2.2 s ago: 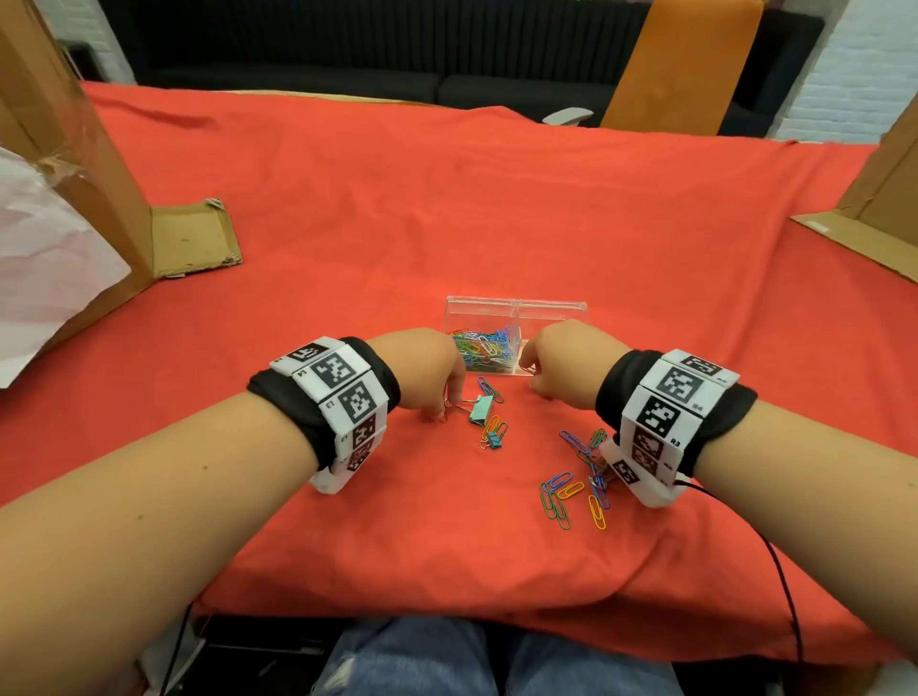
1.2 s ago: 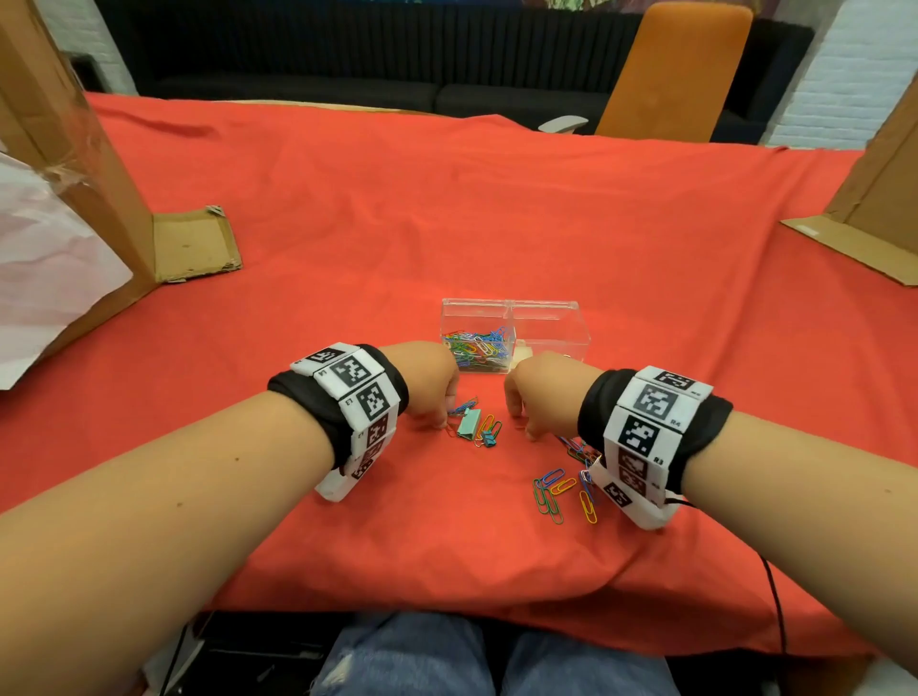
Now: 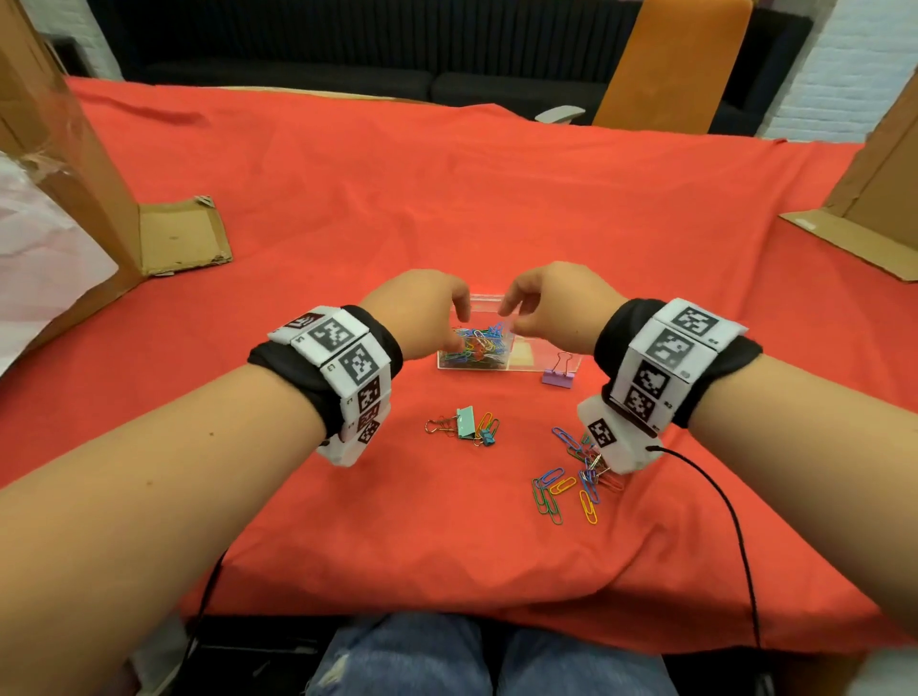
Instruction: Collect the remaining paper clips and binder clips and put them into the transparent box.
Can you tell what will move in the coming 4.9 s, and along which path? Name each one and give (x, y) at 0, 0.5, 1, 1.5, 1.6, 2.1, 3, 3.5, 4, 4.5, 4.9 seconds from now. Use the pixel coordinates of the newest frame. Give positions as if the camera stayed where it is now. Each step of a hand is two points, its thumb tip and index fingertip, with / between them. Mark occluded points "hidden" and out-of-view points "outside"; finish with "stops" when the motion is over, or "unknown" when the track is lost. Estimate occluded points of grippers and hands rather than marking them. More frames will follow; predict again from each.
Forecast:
green paper clip: (551, 508) (551, 508) (547, 493) (480, 349) hidden hidden hidden hidden hidden hidden hidden
blue and purple paper clips: (548, 478) (556, 464) (563, 449) (533, 341) (522, 322) hidden hidden hidden hidden hidden hidden
yellow paper clip: (562, 485) (562, 485) (562, 485) (562, 485) (562, 485) (562, 485) (550, 481) (546, 477) stops
left hand: (463, 341)/(463, 319) (560, 486)/(557, 447) (554, 490)/(535, 473) (496, 341)/(482, 331) (485, 316)/(474, 309) (483, 310)/(466, 300) (512, 445)/(477, 422) (495, 447)/(479, 413) (487, 445)/(486, 446) (473, 302)/(476, 297) (499, 331)/(501, 327)
right hand: (511, 321)/(499, 312) (567, 477)/(576, 432) (568, 459)/(566, 449) (523, 328)/(530, 325) (514, 307)/(519, 305) (493, 293)/(490, 284) (550, 484)/(540, 452) (548, 474)/(536, 453) (546, 455)/(536, 452) (496, 304)/(503, 304) (518, 339)/(509, 333)

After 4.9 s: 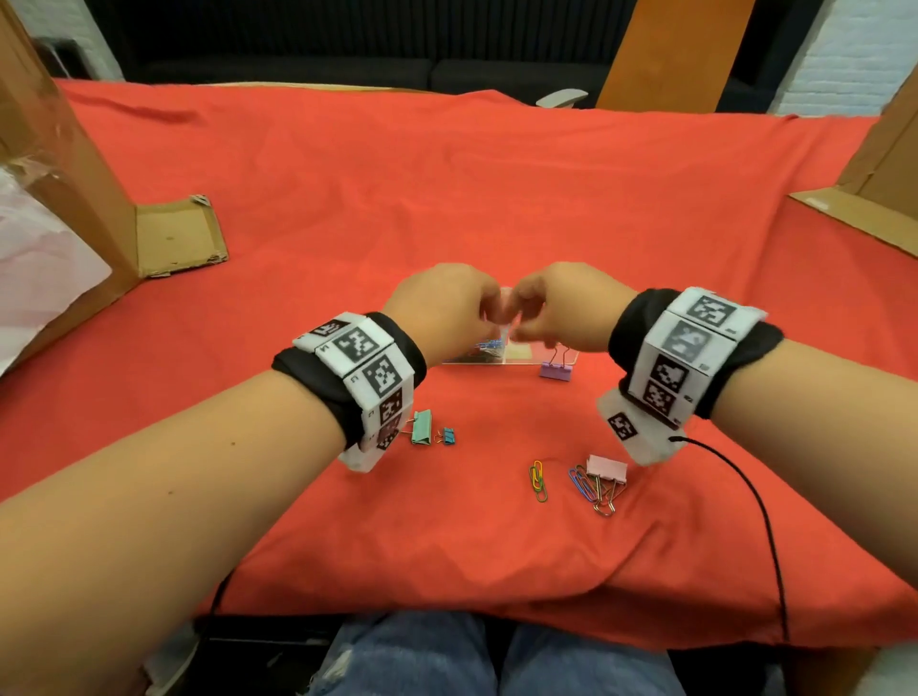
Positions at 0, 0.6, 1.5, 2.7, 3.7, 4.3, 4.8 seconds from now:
mint green binder clip: (422, 426) (422, 426) (422, 426) (422, 426) (422, 426) (443, 413) (531, 291)
purple binder clip: (555, 372) (555, 372) (555, 372) (555, 372) (556, 371) (552, 371) (556, 295)
pink binder clip: (607, 469) (616, 466) (607, 409) stops
yellow paper clip: (536, 476) (534, 486) (571, 461) hidden hidden hidden hidden
green paper clip: (539, 487) (538, 491) (574, 467) hidden hidden hidden hidden
bunch of blue paper clips: (582, 485) (582, 485) (582, 485) (535, 407) hidden hidden hidden
left hand: (492, 324)/(495, 320) (521, 481)/(529, 470) (554, 454)/(586, 444) (515, 407)/(521, 400) (441, 418)/(443, 387) (439, 437)/(448, 408) (535, 296)/(551, 281)
right hand: (512, 332)/(503, 326) (609, 484)/(598, 461) (608, 423)/(589, 413) (574, 433)/(574, 428) (550, 347)/(558, 343) (550, 363)/(556, 350) (573, 285)/(563, 291)

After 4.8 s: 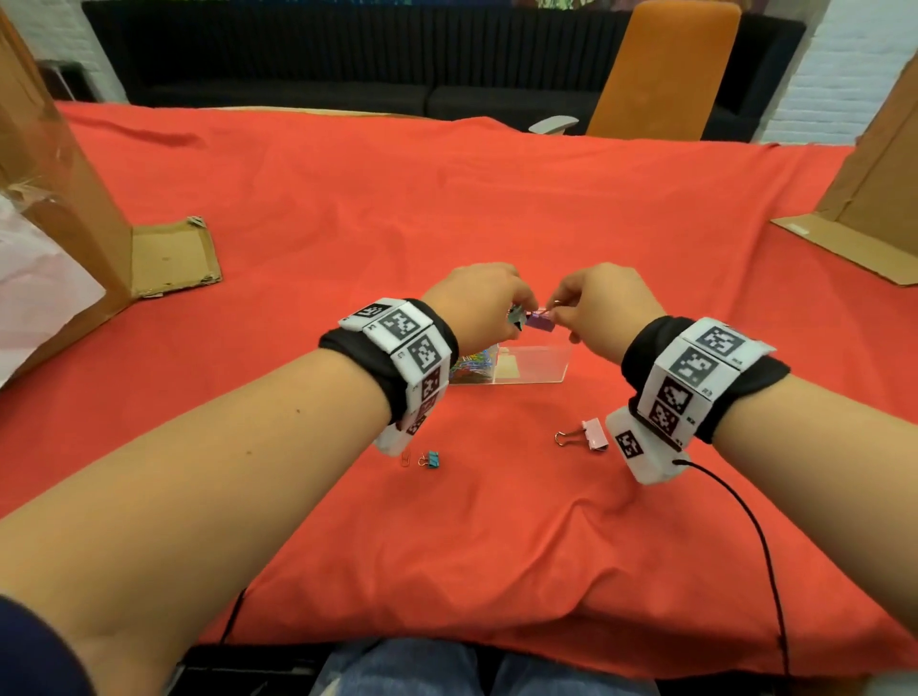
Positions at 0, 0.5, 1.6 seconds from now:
mint green binder clip: (516, 316) (507, 357) (507, 357)
small teal binder clip: (432, 459) (432, 459) (517, 326)
purple binder clip: (541, 320) (547, 374) (547, 374)
pink binder clip: (594, 433) (594, 433) (537, 315)
left hand: (519, 321)/(536, 306) (481, 369)/(502, 361) (516, 328)/(527, 322)
right hand: (557, 311)/(548, 316) (563, 357)/(560, 351) (540, 325)/(540, 319)

